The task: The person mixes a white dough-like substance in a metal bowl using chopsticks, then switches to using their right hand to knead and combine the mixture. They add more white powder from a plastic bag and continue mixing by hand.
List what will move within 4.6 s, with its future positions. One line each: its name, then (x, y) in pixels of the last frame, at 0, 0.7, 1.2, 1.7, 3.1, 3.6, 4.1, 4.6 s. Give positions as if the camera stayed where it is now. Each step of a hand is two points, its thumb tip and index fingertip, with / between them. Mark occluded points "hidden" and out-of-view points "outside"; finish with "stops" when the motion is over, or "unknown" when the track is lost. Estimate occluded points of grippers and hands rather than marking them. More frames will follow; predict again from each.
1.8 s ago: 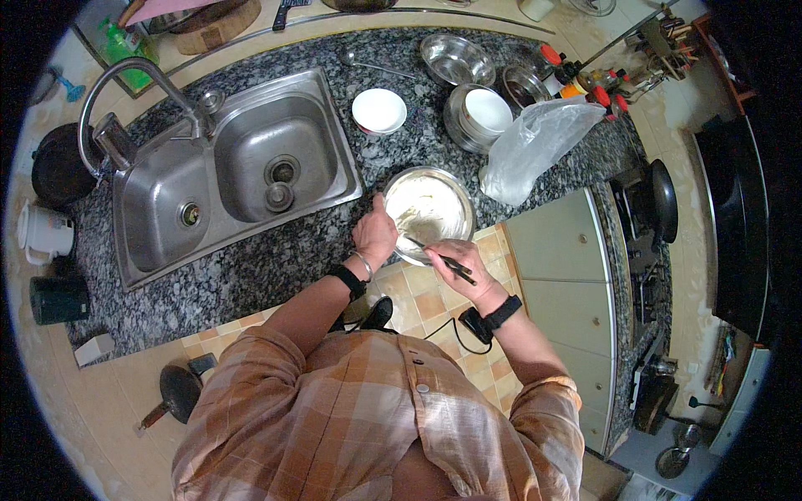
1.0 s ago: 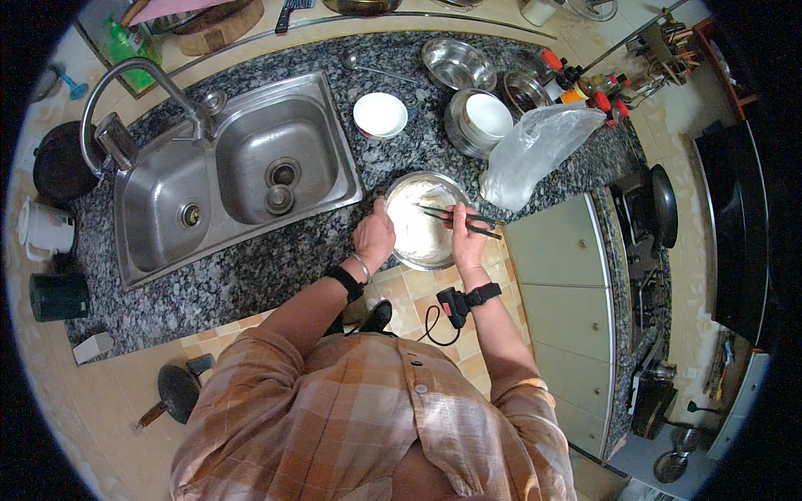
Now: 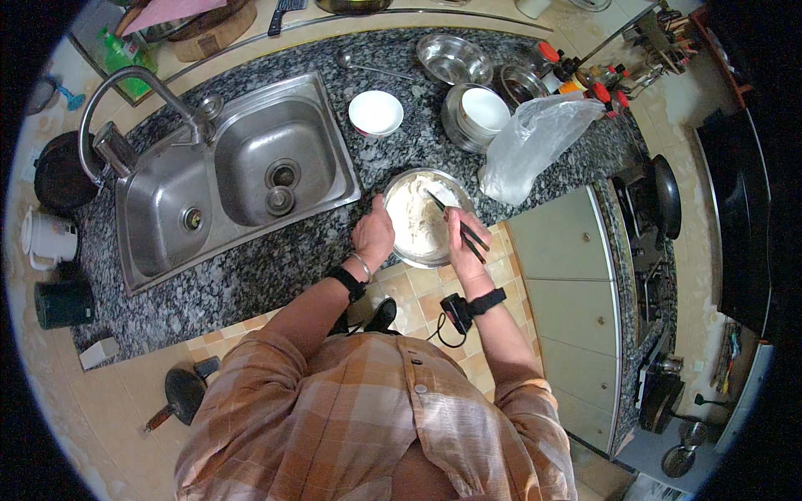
pair of dark chopsticks: (457, 223) (455, 266) (479, 213) (480, 252) (482, 224) (473, 244) (440, 268) (466, 220)
right hand: (454, 213)/(450, 215) (443, 260)/(444, 260) (473, 204)/(474, 206) (480, 237)/(468, 245) (483, 212)/(469, 214) (465, 234)/(460, 239) (430, 262)/(431, 258) (460, 210)/(458, 213)

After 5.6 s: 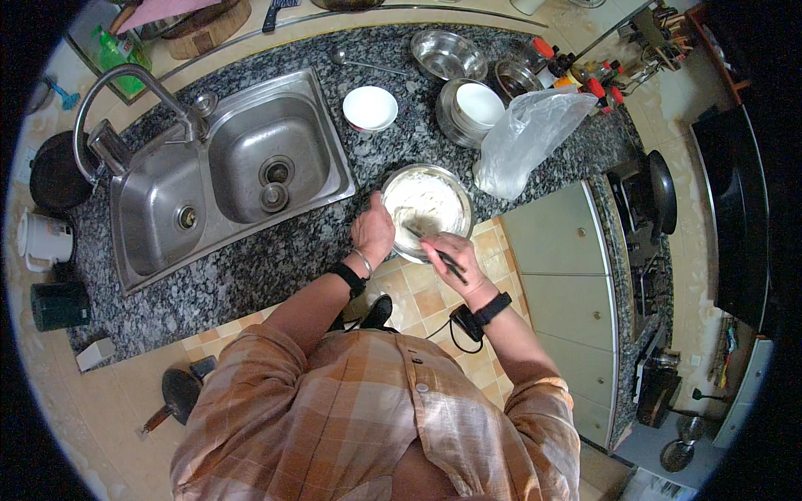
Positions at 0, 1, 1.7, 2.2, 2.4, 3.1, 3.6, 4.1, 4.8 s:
pair of dark chopsticks: (436, 253) (467, 250) (473, 207) (481, 251) (482, 248) (455, 229) (480, 238) (443, 257) (492, 206)
right hand: (428, 245)/(428, 243) (454, 246)/(455, 245) (463, 204)/(466, 203) (476, 236)/(469, 244) (486, 234)/(472, 239) (452, 216)/(441, 221) (471, 227)/(472, 230) (432, 252)/(435, 250) (486, 192)/(477, 198)

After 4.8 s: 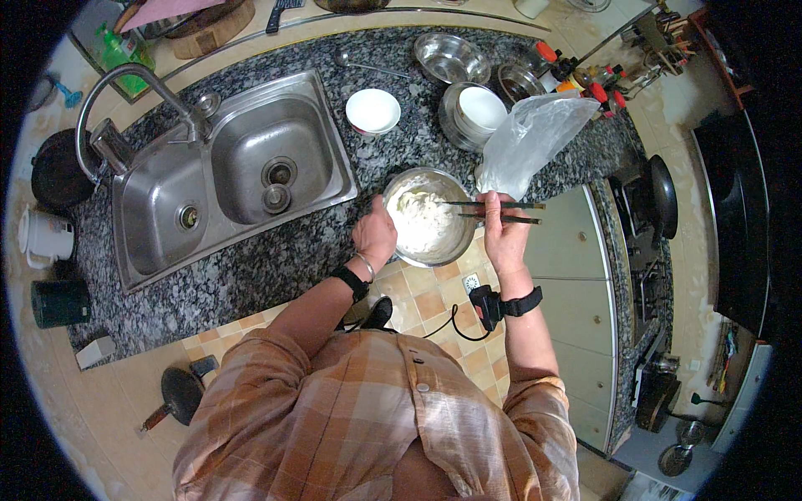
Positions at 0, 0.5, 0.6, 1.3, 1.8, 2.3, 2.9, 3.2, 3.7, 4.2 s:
pair of dark chopsticks: (494, 210) (503, 222) (507, 227) (460, 230) (438, 261) (466, 221) (459, 243) (464, 253) (479, 210) (461, 205)
left hand: (385, 219)/(378, 200) (386, 220)/(378, 200) (385, 219)/(378, 199) (387, 218)/(381, 201) (387, 216)/(380, 198) (387, 214)/(380, 197) (386, 213)/(380, 197) (388, 212)/(381, 196) (378, 205)/(373, 191) (426, 208)/(439, 183)
right hand: (488, 196)/(479, 202) (506, 206)/(493, 210) (508, 209)/(495, 213) (457, 222)/(454, 223) (428, 255)/(430, 251) (463, 211)/(461, 212) (453, 237)/(451, 236) (453, 245)/(452, 247) (472, 199)/(466, 205) (450, 192)/(452, 192)

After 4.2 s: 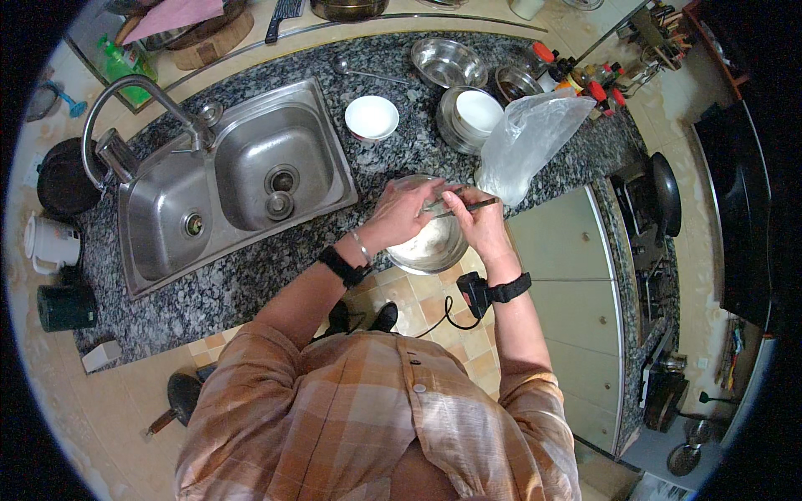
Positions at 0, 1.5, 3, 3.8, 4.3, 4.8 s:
pair of dark chopsticks: (459, 208) (450, 206) (373, 159) (326, 167) (306, 185) (325, 193)
metal mixing bowl with dough: (424, 224) (412, 207) stops
left hand: (425, 211)/(437, 187) (407, 197)/(408, 174) (391, 159)/(395, 164) (343, 153)/(353, 157) (313, 170)/(323, 167) (333, 175)/(351, 180)
right hand: (447, 195)/(450, 195) (441, 197)/(443, 195) (418, 218)/(424, 213) (428, 213)/(438, 214) (423, 201)/(426, 197) (391, 212)/(396, 207)

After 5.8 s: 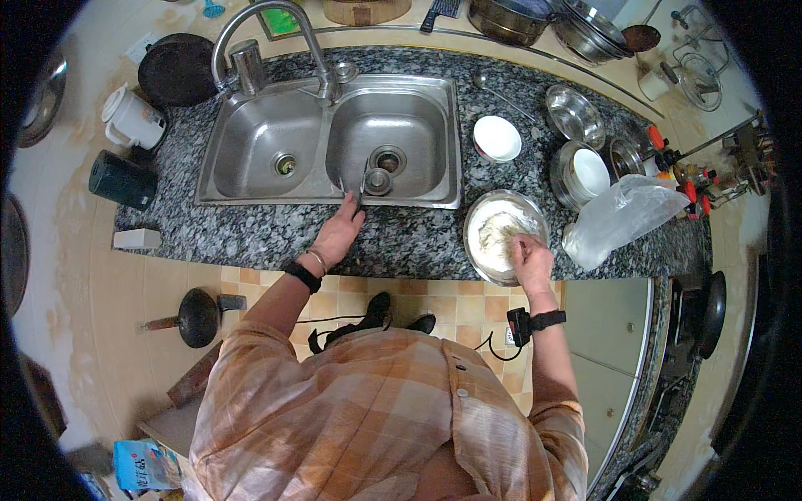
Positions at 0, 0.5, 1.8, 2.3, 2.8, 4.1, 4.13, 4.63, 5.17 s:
left hand: (347, 230)/(362, 212) (342, 237)/(359, 213) (469, 227)/(464, 213) (470, 226)/(466, 214) (471, 227)/(469, 214) stops
right hand: (515, 241)/(518, 239) (518, 239)/(520, 236) (487, 251)/(484, 244) (478, 252)/(479, 246) (509, 267)/(510, 243) (494, 250)/(508, 229) (495, 252)/(508, 231) (497, 263)/(497, 255) (502, 246)/(515, 233)

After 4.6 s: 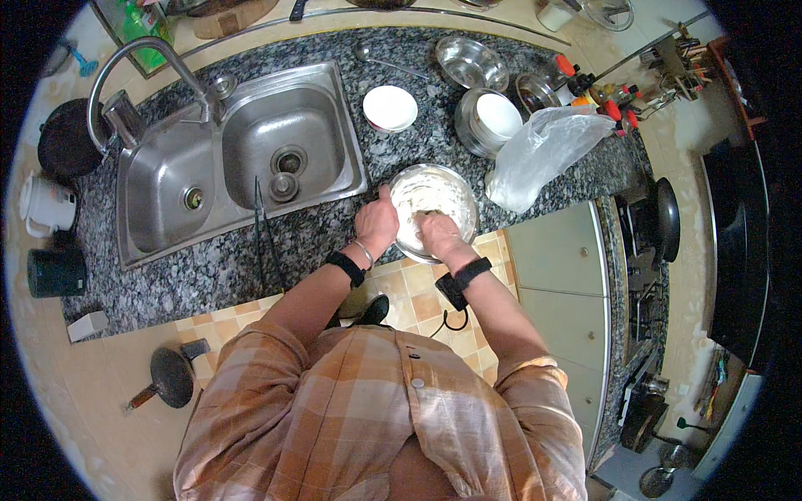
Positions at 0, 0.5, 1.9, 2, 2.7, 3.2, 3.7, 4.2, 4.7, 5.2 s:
right hand: (424, 233)/(423, 225) (425, 215)/(434, 198) (428, 216)/(434, 196) (440, 219)/(445, 202) (434, 228)/(453, 217) (435, 220)/(446, 199) (434, 222)/(434, 212) (431, 212)/(440, 197) (419, 233)/(427, 220) (422, 232)/(441, 218)

